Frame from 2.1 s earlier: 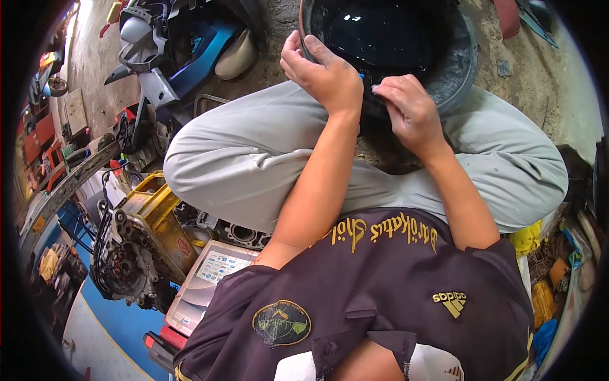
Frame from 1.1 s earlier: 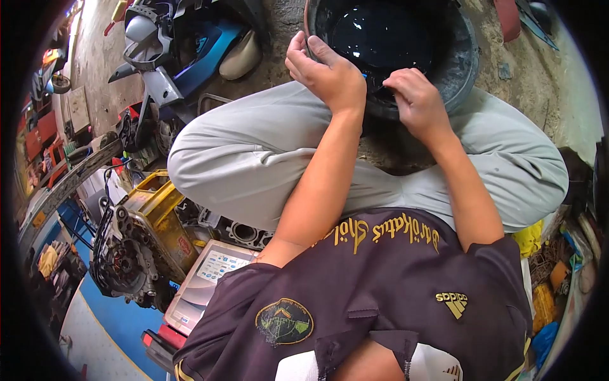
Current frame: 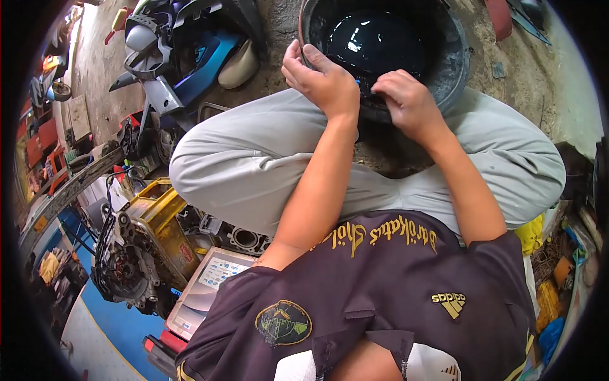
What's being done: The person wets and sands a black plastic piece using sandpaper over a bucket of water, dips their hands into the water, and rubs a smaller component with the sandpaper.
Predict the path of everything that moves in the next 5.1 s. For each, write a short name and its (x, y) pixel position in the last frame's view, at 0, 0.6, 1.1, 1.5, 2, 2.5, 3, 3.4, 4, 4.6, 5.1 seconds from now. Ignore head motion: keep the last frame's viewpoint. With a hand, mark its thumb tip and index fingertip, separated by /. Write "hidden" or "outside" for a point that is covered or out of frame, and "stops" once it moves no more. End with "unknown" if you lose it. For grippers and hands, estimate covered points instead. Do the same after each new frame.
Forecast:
right hand: (386, 96)/(378, 90) (382, 101)/(372, 94) (384, 100)/(374, 94) (389, 96)/(381, 91) (388, 91)/(380, 83) (382, 97)/(374, 89) (376, 105)/(367, 97) (378, 99)/(371, 92) (383, 93)/(378, 86) (378, 96)/(376, 67) (379, 95)/(384, 83)

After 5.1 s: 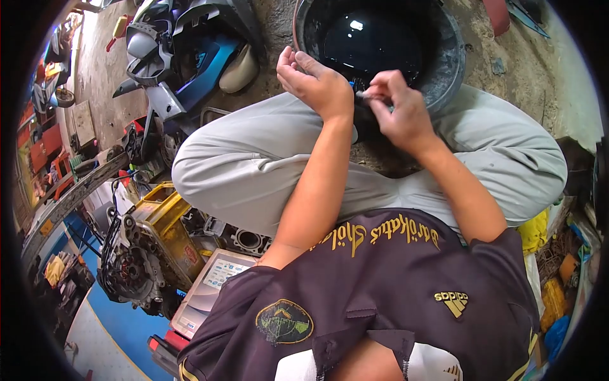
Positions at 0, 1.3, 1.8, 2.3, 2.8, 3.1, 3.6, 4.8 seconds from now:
small folded sandpaper piece: (366, 95) (376, 88) (369, 90) (367, 89) (365, 91) (401, 64) (444, 49) (383, 30)
black plastic piece: (359, 86) (360, 87) (360, 87) (358, 87) (357, 86) (360, 86) (376, 89) (369, 35)
left hand: (298, 54)/(290, 49) (298, 53)/(289, 50) (297, 53)/(288, 50) (296, 52)/(288, 48) (295, 50)/(287, 46) (294, 53)/(286, 49) (369, 101)/(367, 72) (358, 34)/(356, 25)
right hand: (374, 95)/(378, 83) (375, 96)/(373, 88) (378, 96)/(375, 91) (376, 97)/(372, 90) (376, 100)/(369, 93) (404, 67)/(407, 55) (442, 49)/(447, 34) (389, 36)/(388, 32)

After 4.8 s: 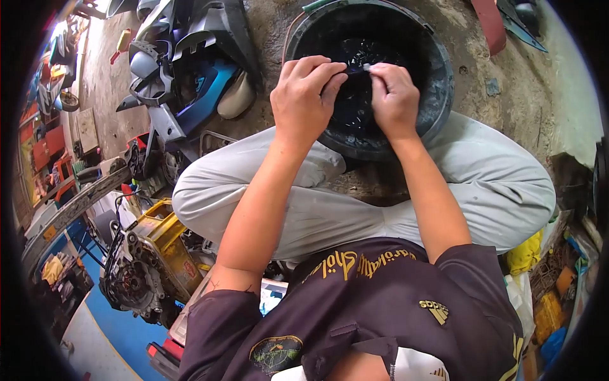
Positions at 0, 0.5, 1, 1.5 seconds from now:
black plastic piece: (352, 76) (362, 72) stops
left hand: (341, 76)/(339, 67) (348, 75)/(345, 65) (352, 82)/(355, 64) (349, 80)/(353, 61)

